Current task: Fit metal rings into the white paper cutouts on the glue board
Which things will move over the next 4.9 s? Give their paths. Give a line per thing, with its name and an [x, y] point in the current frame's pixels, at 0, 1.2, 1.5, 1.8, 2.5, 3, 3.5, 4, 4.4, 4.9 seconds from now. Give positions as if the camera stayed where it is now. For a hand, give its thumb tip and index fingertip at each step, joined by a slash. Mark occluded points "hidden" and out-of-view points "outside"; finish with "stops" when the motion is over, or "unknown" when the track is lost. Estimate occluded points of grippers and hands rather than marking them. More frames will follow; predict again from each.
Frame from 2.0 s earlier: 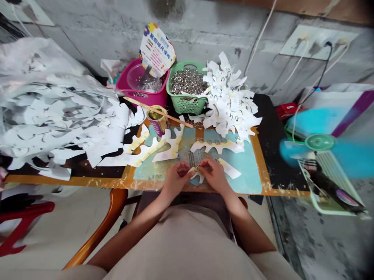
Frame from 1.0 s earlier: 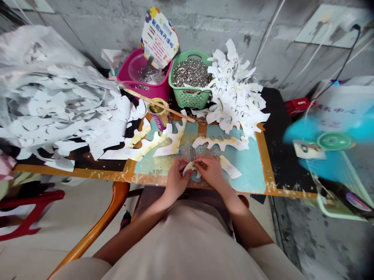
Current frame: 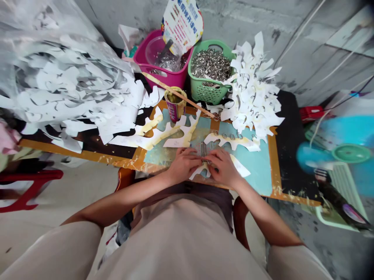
right hand: [208, 166]/[204, 161] [204, 164]/[198, 163] [206, 168]/[199, 164] [208, 171]/[203, 165] [208, 166]/[205, 168] [214, 170]/[207, 165] [206, 165]/[197, 160] [209, 166]/[201, 156] [205, 167]/[206, 169] [210, 171]/[208, 173]

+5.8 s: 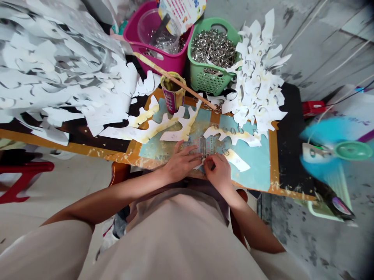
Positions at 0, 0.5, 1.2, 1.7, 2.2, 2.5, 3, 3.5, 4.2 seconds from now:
left hand: [197, 162]/[201, 163] [197, 161]/[201, 162] [197, 161]/[201, 162] [195, 156]/[201, 151] [193, 161]/[196, 163] [194, 162]/[202, 162] [195, 161]/[200, 161] [196, 160]/[196, 159] [190, 169]/[200, 165]
right hand: [207, 162]/[206, 163] [210, 168]/[205, 157] [208, 168]/[208, 154] [207, 167]/[206, 154] [204, 171]/[199, 163] [204, 171]/[199, 164] [205, 170]/[200, 163] [203, 167]/[197, 156] [204, 171]/[201, 167]

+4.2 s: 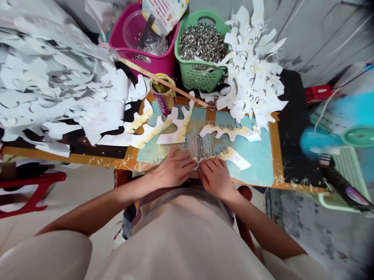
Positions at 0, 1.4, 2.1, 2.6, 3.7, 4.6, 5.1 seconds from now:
white notched paper cutout with metal rings: [199, 164] [207, 175] [206, 175] [204, 171] [194, 158] [198, 166] [191, 164]
left hand: [189, 170]/[198, 165] [202, 174]/[185, 179] [201, 174]/[185, 179] [197, 169]/[182, 174] [177, 153]/[165, 142] [192, 163]/[186, 162] [185, 159]/[182, 160]
right hand: [203, 171]/[200, 167] [215, 172]/[205, 163] [243, 137]/[227, 139] [214, 153]/[218, 133] [212, 156]/[211, 144] [218, 170]/[216, 150] [197, 158]/[192, 154]

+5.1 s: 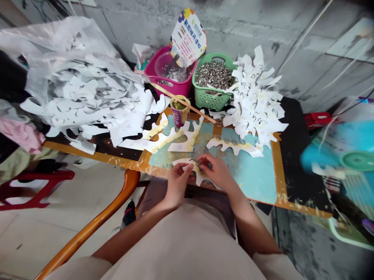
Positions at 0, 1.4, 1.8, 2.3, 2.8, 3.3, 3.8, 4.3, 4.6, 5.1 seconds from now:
white notched paper cutout with metal rings: [198, 171] [193, 167] [211, 168] [225, 164] [201, 172] [202, 174] [205, 174] [205, 175] [206, 175] [203, 175]
left hand: [193, 165]/[190, 166] [192, 173]/[183, 170] [213, 177]/[203, 168] [227, 173]/[213, 162] [186, 172]/[184, 168] [198, 170]/[205, 162] [199, 172]/[201, 175] [197, 171]/[202, 174] [197, 173]/[204, 175] [200, 169]/[204, 168]
right hand: [203, 166]/[199, 162] [198, 170]/[196, 169] [223, 175]/[220, 175] [240, 178]/[233, 177] [211, 168]/[206, 171] [205, 173]/[203, 172] [209, 171]/[204, 170] [208, 174]/[206, 174] [215, 177]/[207, 172] [210, 178]/[205, 168]

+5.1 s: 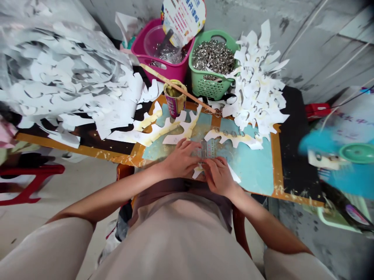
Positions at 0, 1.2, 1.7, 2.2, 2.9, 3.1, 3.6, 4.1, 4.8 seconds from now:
white notched paper cutout with metal rings: [200, 169] [199, 169] [199, 169] [199, 167] [196, 172] [199, 170] [202, 158] [206, 156] [205, 154]
left hand: [196, 163]/[201, 162] [192, 167]/[199, 165] [192, 168]/[198, 166] [191, 180]/[199, 172] [190, 179]/[191, 165] [198, 176]/[186, 145] [203, 162]/[198, 162] [210, 166]/[203, 170] [211, 177]/[201, 165]
right hand: [207, 172]/[202, 162] [204, 172]/[196, 164] [203, 171]/[198, 161] [204, 179]/[199, 173] [201, 170]/[204, 171] [206, 170]/[211, 171] [217, 171]/[222, 155] [216, 165]/[211, 166] [212, 161]/[225, 138]

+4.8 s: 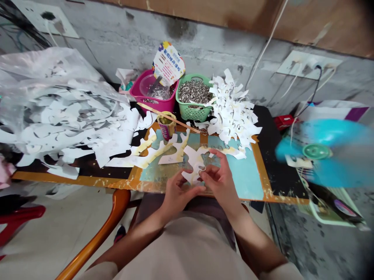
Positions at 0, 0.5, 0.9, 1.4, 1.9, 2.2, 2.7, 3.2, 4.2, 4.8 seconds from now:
white notched paper cutout with metal rings: [196, 167] [200, 169] [195, 170] [193, 172] [190, 172] [191, 174] [190, 175] [190, 175] [193, 185] [193, 183]
left hand: [203, 187]/[195, 178] [201, 179]/[195, 183] [195, 174]/[189, 182] [190, 172]/[186, 182] [187, 168]/[184, 176] [191, 175]/[182, 181] [190, 175]/[181, 186] [196, 181]/[189, 188] [189, 176]/[186, 184] [189, 174]/[187, 183]
right hand: [201, 172]/[210, 152] [205, 177]/[215, 152] [204, 173]/[200, 168] [199, 173]/[197, 179] [195, 176]/[198, 185] [196, 178]/[200, 186] [198, 179]/[200, 188] [200, 173]/[195, 177] [199, 178]/[202, 188] [201, 178]/[199, 184]

